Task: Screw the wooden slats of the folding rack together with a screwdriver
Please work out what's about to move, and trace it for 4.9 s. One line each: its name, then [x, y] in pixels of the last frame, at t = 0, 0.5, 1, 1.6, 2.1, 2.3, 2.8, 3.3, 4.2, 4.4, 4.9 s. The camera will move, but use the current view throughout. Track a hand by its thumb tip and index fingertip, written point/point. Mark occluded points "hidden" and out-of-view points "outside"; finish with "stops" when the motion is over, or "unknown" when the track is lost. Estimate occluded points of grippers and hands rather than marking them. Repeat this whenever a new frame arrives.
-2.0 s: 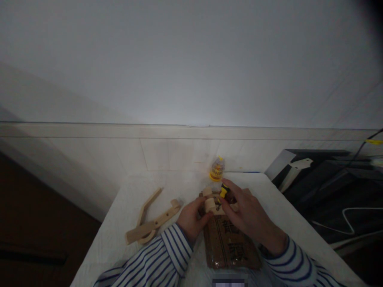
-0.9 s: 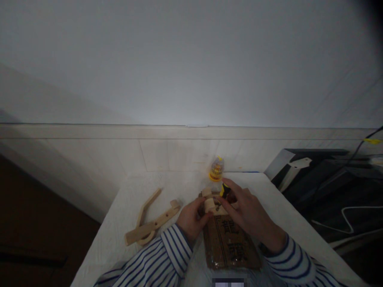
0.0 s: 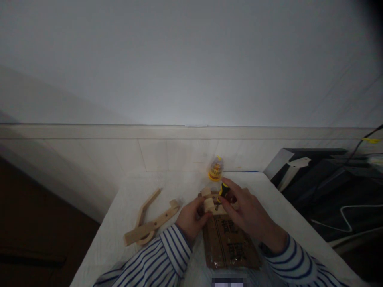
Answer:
left hand: [209, 214]/[209, 200] [210, 215]/[209, 200] [210, 214]/[209, 200] [211, 210]/[209, 198] [223, 200]/[222, 191] [224, 199]/[224, 194] [227, 201]/[228, 196] [227, 202]/[227, 196] [226, 201]/[225, 203] stops
right hand: [222, 199]/[220, 180] [221, 199]/[220, 181] [220, 198]/[221, 180] [223, 199]/[222, 180] [227, 198]/[222, 180] [227, 197]/[222, 180] [235, 195]/[224, 182] [234, 195]/[225, 183] [229, 196]/[225, 182] stops

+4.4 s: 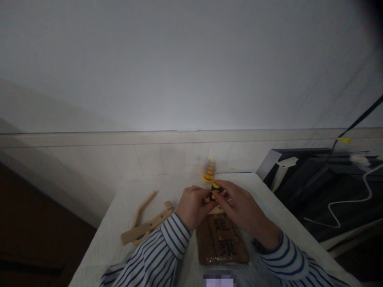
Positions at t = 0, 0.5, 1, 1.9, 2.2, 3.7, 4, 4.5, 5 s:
right hand: [216, 195]/[213, 183] [216, 195]/[213, 185] [216, 194]/[214, 185] [216, 191]/[206, 184] [216, 191]/[206, 188] [218, 188]/[211, 183] [216, 188]/[209, 184] [216, 191]/[212, 188] [215, 192]/[210, 188]

